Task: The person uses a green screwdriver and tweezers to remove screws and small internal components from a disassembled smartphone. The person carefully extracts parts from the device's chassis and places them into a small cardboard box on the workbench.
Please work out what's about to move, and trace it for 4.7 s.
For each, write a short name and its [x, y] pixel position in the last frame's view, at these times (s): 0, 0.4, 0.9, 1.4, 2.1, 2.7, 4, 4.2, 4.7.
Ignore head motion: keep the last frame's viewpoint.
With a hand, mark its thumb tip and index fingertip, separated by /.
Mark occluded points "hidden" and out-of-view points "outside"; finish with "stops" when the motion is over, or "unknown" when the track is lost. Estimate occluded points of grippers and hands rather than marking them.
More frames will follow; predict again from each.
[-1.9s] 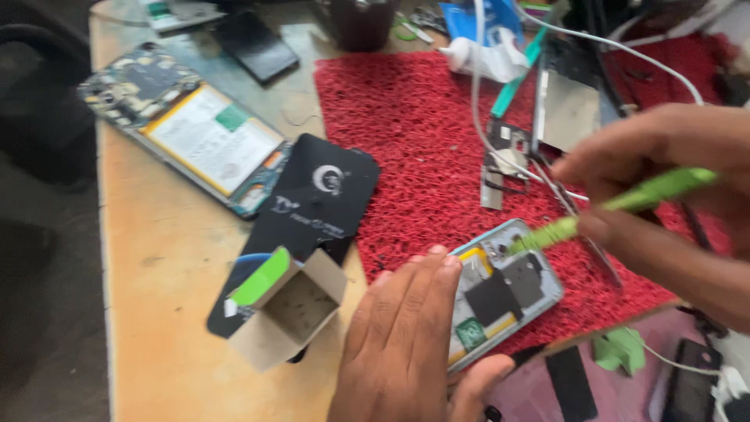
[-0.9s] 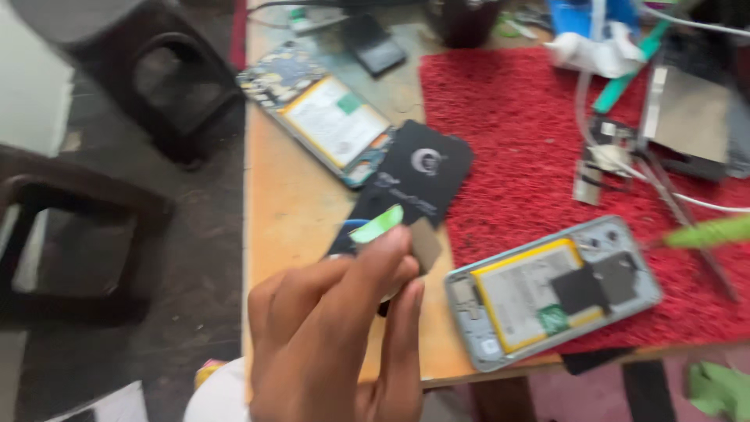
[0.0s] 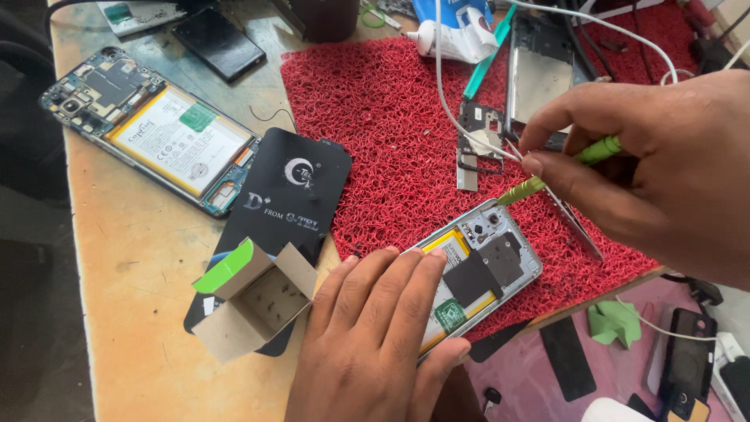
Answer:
green screwdriver: [560, 171] [563, 179] [546, 178] [547, 166] [554, 169] [553, 169] [562, 172] [564, 174] [580, 166]
right hand: [526, 167]/[531, 149] [539, 175]/[587, 185] [536, 203]/[554, 186] [530, 195]/[544, 160] [541, 182]/[525, 141] [534, 171]/[520, 149] [550, 179]/[532, 147] [559, 171]/[543, 152] [565, 163]/[557, 149]

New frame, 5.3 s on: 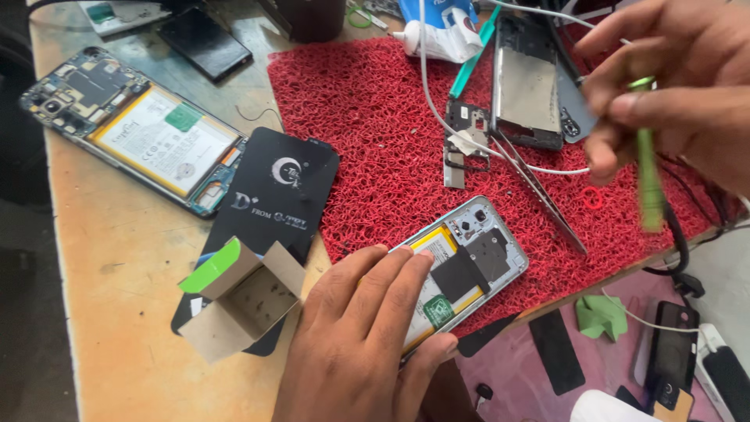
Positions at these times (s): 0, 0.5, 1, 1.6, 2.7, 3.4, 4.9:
green screwdriver: [647, 158] [564, 165] [564, 159] [573, 167] [548, 183] [553, 176] [561, 179]
right hand: [633, 100]/[603, 59] [596, 112]/[554, 115] [590, 106]/[558, 105] [536, 194]/[553, 177] [549, 178]/[547, 146] [541, 191]/[530, 167] [557, 163]/[546, 132]

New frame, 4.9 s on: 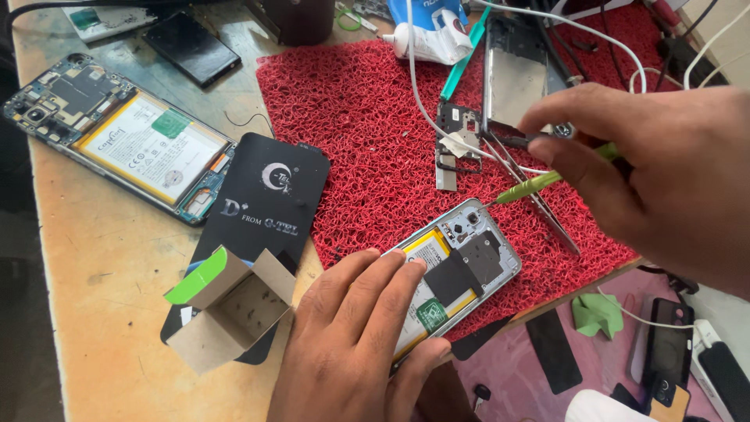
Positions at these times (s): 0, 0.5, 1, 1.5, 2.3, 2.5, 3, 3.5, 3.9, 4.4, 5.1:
green screwdriver: [551, 177] [549, 171] [553, 174] [556, 172] [592, 145] [604, 161] [557, 183] [587, 153] stops
metal tweezers: [537, 199] [537, 199] [537, 199] [537, 199] [537, 199] [537, 199] [528, 170] [548, 144] [523, 206] [513, 208] [513, 206]
right hand: [546, 161]/[535, 131] [539, 181]/[512, 137] [533, 185]/[531, 149] [543, 188]/[524, 143] [599, 158]/[580, 135] [607, 156]/[588, 132] [524, 196]/[541, 173] [568, 162]/[562, 145] [536, 219]/[532, 193] [531, 220]/[524, 200] [522, 220]/[519, 204]

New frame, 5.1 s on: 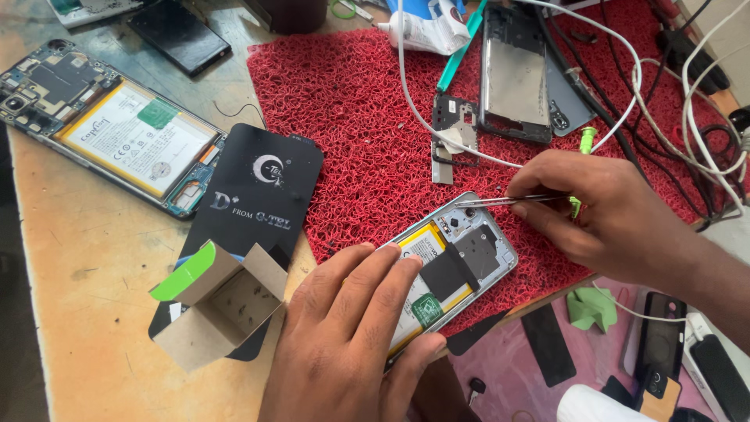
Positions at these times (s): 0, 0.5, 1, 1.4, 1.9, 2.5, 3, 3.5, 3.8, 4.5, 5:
metal tweezers: [511, 200] [513, 198] [512, 200] [506, 197] [507, 198] [512, 211] [513, 216] [516, 215] [385, 247] [531, 185] [545, 227]
right hand: [517, 215]/[514, 199] [523, 211]/[522, 193] [518, 213]/[514, 197] [524, 204]/[517, 190] [529, 206]/[519, 188] [522, 223]/[518, 204] [526, 221]/[523, 207] [527, 226]/[526, 209] [424, 238]/[413, 220] [543, 199]/[530, 171] [551, 239]/[549, 219]

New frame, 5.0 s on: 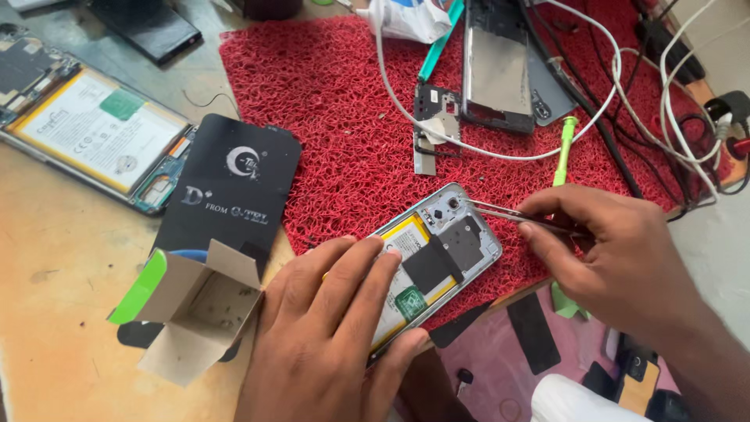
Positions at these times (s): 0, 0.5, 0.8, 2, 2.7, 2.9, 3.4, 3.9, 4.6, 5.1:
metal tweezers: [525, 217] [521, 213] [521, 211] [368, 271] outside [150, 390] [224, 340] [268, 328] [534, 251] [560, 115]
small cardboard box with green flap: [199, 309] [199, 309] [199, 309] [199, 309] [199, 309] [199, 309] [199, 309] [237, 308] [209, 312] [209, 312]
left hand: [423, 339]/[386, 253] [425, 337]/[386, 252] [423, 339]/[387, 257] [411, 353]/[379, 277] [384, 356]/[382, 321] [394, 361]/[383, 303] [398, 363]/[373, 283] [386, 371]/[390, 316] [418, 345]/[386, 271] [418, 342]/[388, 263]
right hand: [531, 230]/[529, 209] [527, 225]/[525, 202] [527, 224]/[519, 202] [457, 254]/[430, 220] [339, 299]/[310, 271] [368, 296]/[319, 268] [406, 330]/[296, 275] [413, 303]/[289, 283] [528, 252]/[518, 224] [532, 155]/[548, 116]

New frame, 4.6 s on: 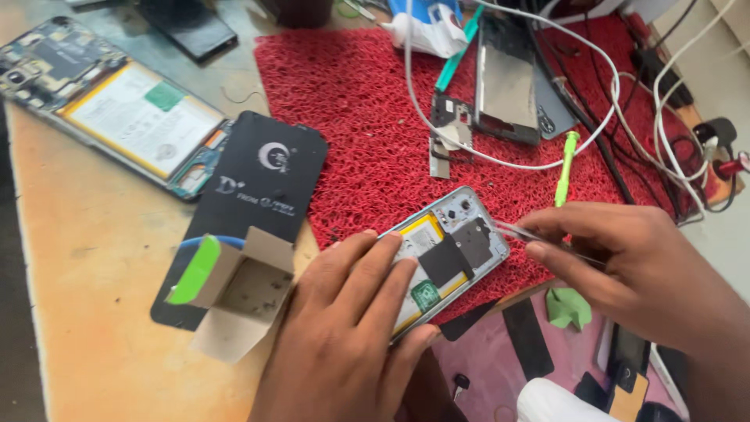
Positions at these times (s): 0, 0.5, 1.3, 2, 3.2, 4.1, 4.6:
green screwdriver: [564, 183] [564, 183] [592, 157] [561, 173] [564, 201] stops
metal tweezers: [546, 244] [574, 120] [538, 178] stops
right hand: [533, 253]/[523, 228] [539, 163]/[554, 127] [580, 172]/[635, 65] [524, 201]/[588, 112] [538, 206]/[565, 178] [549, 216]/[551, 176] [555, 202]/[553, 182]

